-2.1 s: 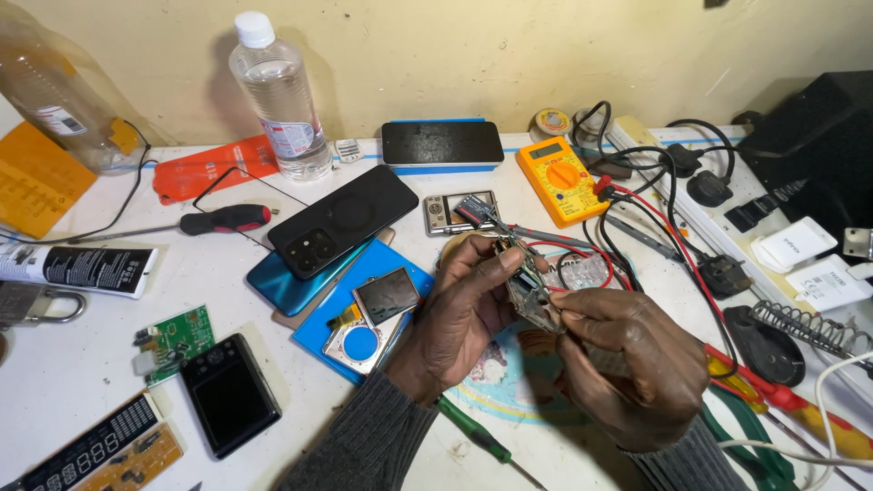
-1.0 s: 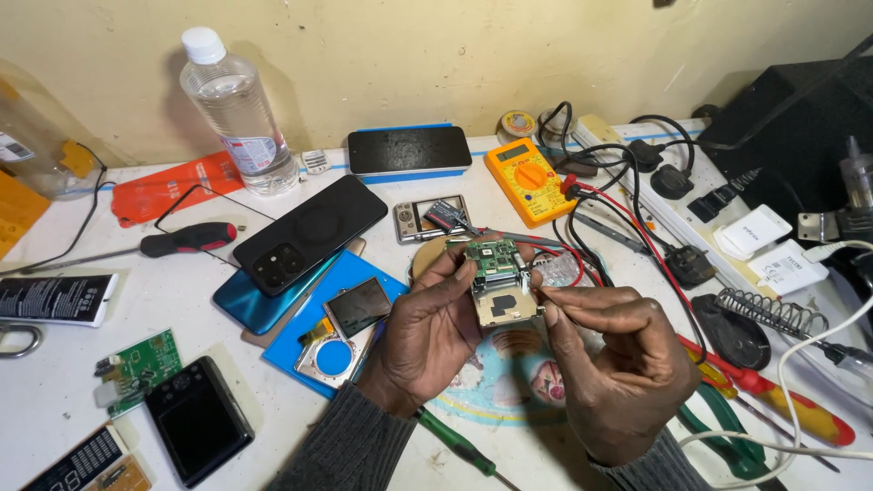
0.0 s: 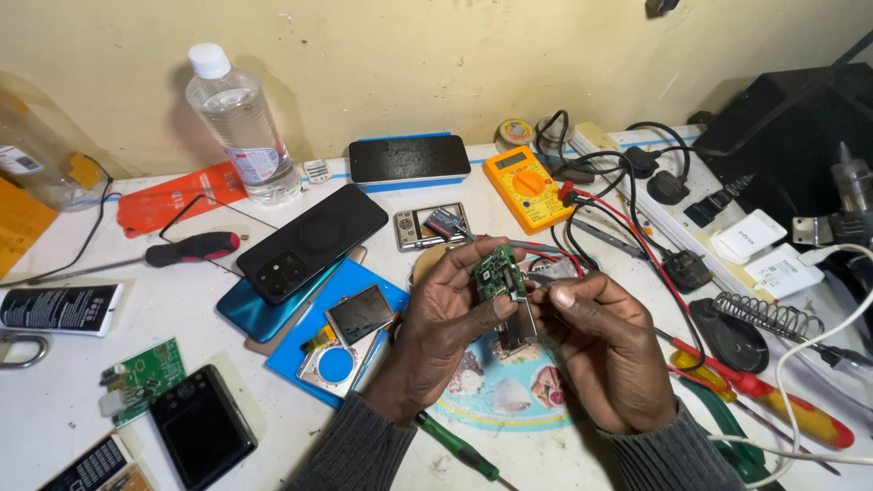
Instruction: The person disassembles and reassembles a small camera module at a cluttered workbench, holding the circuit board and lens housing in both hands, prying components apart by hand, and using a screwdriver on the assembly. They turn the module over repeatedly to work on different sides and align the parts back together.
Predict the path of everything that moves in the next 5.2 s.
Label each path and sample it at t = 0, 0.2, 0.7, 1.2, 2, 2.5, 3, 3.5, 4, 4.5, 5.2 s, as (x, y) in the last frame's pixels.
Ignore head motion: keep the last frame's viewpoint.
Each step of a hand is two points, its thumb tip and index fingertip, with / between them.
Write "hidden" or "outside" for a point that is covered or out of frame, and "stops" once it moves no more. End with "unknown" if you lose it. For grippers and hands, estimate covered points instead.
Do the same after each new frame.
camera chassis with green circuit board: (506, 296) (512, 300) (512, 295) (519, 299) (517, 303) (505, 295) (496, 292) (489, 294) (502, 307) (509, 307) (532, 310)
dark curved tweezers: (548, 286) (557, 288) (553, 293) (545, 300) (557, 302) (542, 291) (540, 289) (541, 291) (555, 286) (569, 281) hidden
left hand: (508, 303)/(505, 242) (515, 304)/(510, 241) (516, 301)/(506, 235) (516, 305)/(505, 241) (511, 307)/(506, 247) (497, 297)/(488, 238) (496, 296)/(459, 244) (494, 302)/(462, 247) (505, 312)/(474, 251) (513, 317)/(487, 260) (528, 331)/(516, 248)
right hand: (560, 299)/(563, 302) (568, 301)/(578, 307) (561, 302)/(566, 306) (552, 306)/(565, 312) (546, 307)/(564, 313) (544, 300)/(555, 309) (543, 297)/(555, 316) (540, 298)/(550, 316) (547, 291)/(557, 297) (560, 288)/(580, 298) (549, 295)/(543, 280)

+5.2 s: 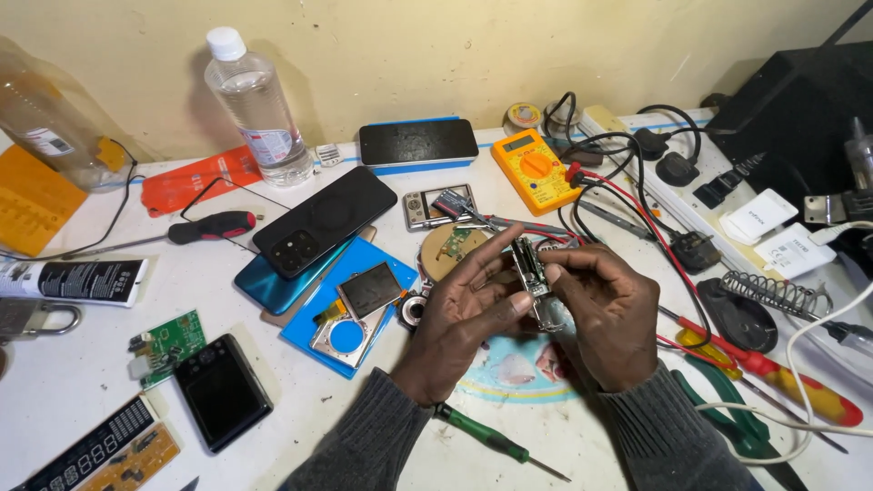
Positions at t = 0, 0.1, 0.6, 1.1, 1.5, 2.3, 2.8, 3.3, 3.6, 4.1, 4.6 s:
camera chassis with green circuit board: (533, 282) (531, 280) (517, 289) (516, 293) (503, 282) (503, 284) (497, 288) (510, 290) (514, 286) stops
dark curved tweezers: hidden hidden hidden hidden (553, 262) (551, 264) (542, 272) (540, 282) (536, 280) (534, 279) (552, 274)
left hand: (527, 298)/(519, 222) (528, 300)/(517, 222) (510, 276)/(510, 237) (510, 276)/(510, 243) (483, 257)/(501, 224) (511, 301)/(509, 232) (498, 311)/(523, 247) (528, 308)/(528, 234) (536, 315)/(519, 228) (541, 317)/(519, 224) (539, 308)/(515, 225)
right hand: (551, 269)/(545, 254) (552, 268)/(541, 254) (524, 290)/(522, 259) (527, 286)/(524, 261) (559, 267)/(551, 249) (563, 271)/(572, 264) (556, 278)/(565, 268) (554, 285)/(566, 295) (547, 288)/(564, 298) (546, 287)/(563, 292) (573, 281)/(590, 287)

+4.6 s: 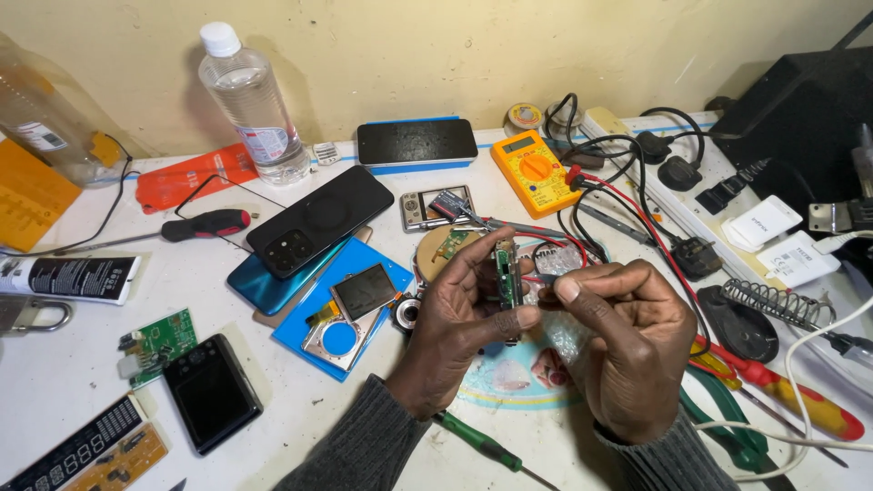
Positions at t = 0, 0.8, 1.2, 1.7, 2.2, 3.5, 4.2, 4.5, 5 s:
camera chassis with green circuit board: (509, 288) (515, 289) (516, 289) (519, 288) (520, 288) (516, 290) (522, 320) (516, 330) (512, 344)
dark curved tweezers: (548, 281) (525, 312) (516, 312) (514, 314) (511, 320) (541, 316) (607, 288) (608, 289) (605, 283)
left hand: (534, 316)/(512, 229) (532, 327)/(521, 228) (528, 330)/(522, 229) (526, 329)/(521, 227) (527, 333)/(523, 230) (533, 338)/(524, 229) (504, 348)/(543, 253) (488, 328)/(546, 278) (485, 323)/(541, 297)
right hand: (569, 288)/(587, 295) (528, 314)/(553, 331) (521, 315)/(542, 329) (519, 314)/(533, 328) (512, 323)/(531, 337) (542, 319)/(568, 332) (616, 285)/(632, 278) (613, 288)/(634, 280) (599, 287)/(627, 276)

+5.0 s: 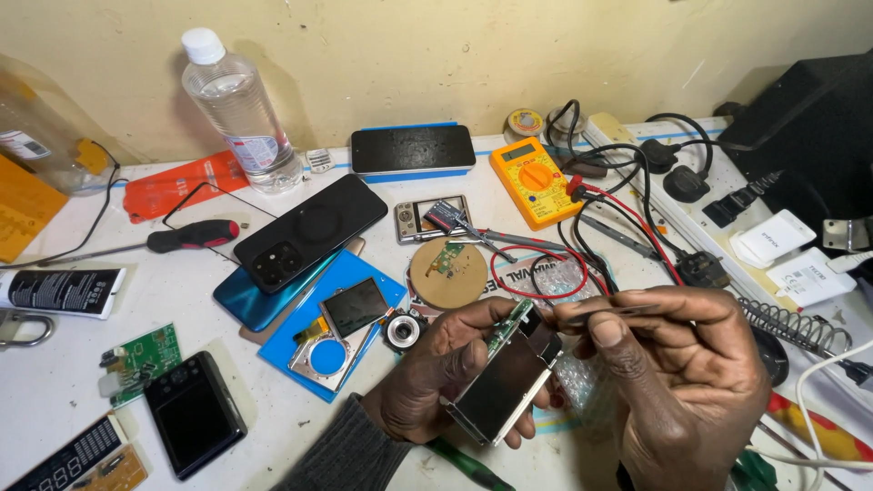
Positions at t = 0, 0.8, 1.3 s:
camera chassis with green circuit board: (506, 374) (486, 380) (486, 381)
dark curved tweezers: (606, 314) (578, 353) (577, 359)
left hand: (476, 354)/(539, 320) (471, 329)/(537, 352) (462, 338)/(533, 350)
right hand: (599, 319)/(630, 306) (562, 359)/(599, 353) (559, 361)/(591, 365)

